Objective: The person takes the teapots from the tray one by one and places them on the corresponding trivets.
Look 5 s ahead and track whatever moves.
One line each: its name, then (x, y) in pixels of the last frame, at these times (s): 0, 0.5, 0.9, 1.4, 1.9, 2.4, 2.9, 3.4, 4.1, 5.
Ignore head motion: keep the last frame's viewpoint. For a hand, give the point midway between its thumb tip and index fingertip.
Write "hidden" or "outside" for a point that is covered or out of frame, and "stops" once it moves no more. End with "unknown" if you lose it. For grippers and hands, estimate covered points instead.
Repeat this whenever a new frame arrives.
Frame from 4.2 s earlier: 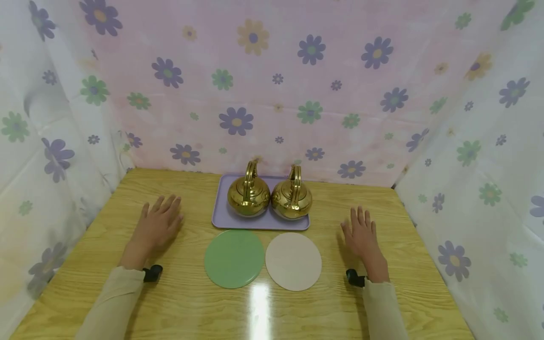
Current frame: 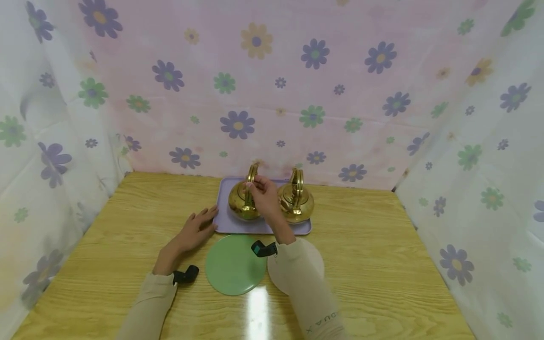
gold metal teapot: (248, 199) (248, 200) (246, 200) (246, 203) (245, 207) (246, 208) (245, 212) (244, 216) (243, 222) (241, 228)
right hand: (242, 180) (241, 181) (241, 183) (239, 185) (239, 187) (240, 188) (239, 190) (239, 192) (237, 201) (235, 210)

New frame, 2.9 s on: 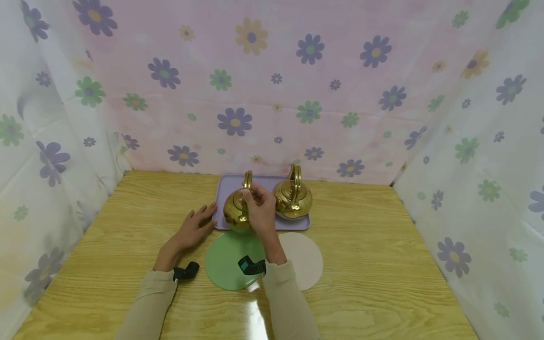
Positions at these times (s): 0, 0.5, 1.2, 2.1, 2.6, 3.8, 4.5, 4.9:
gold metal teapot: (243, 209) (242, 212) (241, 218) (240, 224) (238, 227) (235, 239) (233, 245) (231, 248)
right hand: (237, 186) (237, 189) (235, 197) (233, 206) (231, 209) (228, 222) (225, 230) (222, 234)

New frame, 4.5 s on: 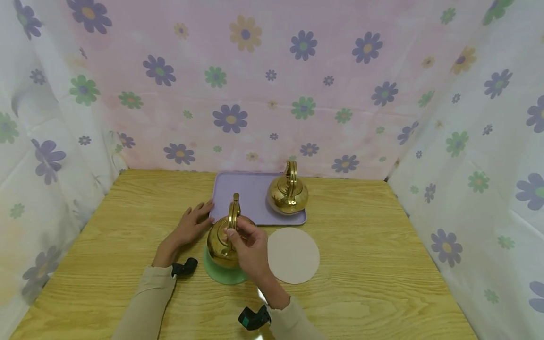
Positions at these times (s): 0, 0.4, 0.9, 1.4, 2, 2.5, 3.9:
right hand: (222, 225) (219, 229) (219, 230) (225, 232) (254, 232) (275, 227) (310, 186)

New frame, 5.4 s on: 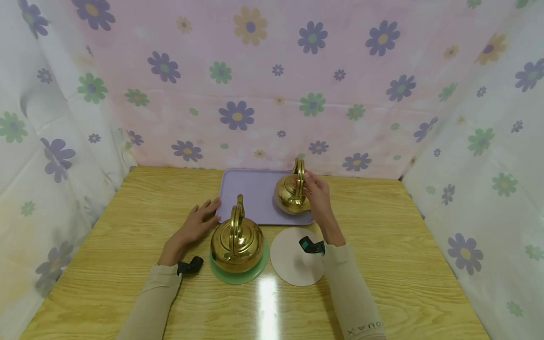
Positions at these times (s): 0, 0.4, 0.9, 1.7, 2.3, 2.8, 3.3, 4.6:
gold metal teapot: (295, 193) (294, 193) (294, 193) (297, 194) (297, 199) (299, 204) (300, 210) (298, 223)
right hand: (297, 170) (293, 171) (291, 171) (294, 172) (295, 177) (296, 183) (297, 191) (295, 205)

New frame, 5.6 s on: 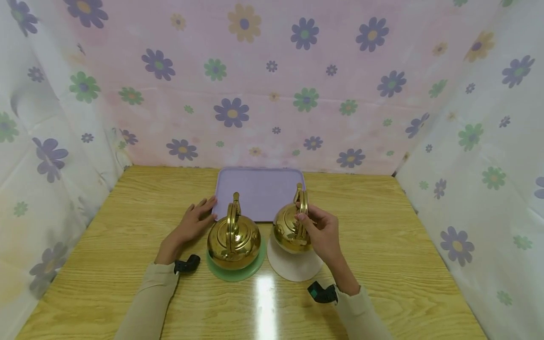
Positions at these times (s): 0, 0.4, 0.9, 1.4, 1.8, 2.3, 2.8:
gold metal teapot: (295, 227) (295, 229) (296, 231) (296, 235) (296, 239) stops
right hand: (292, 211) (293, 213) (294, 216) (294, 220) (296, 224) stops

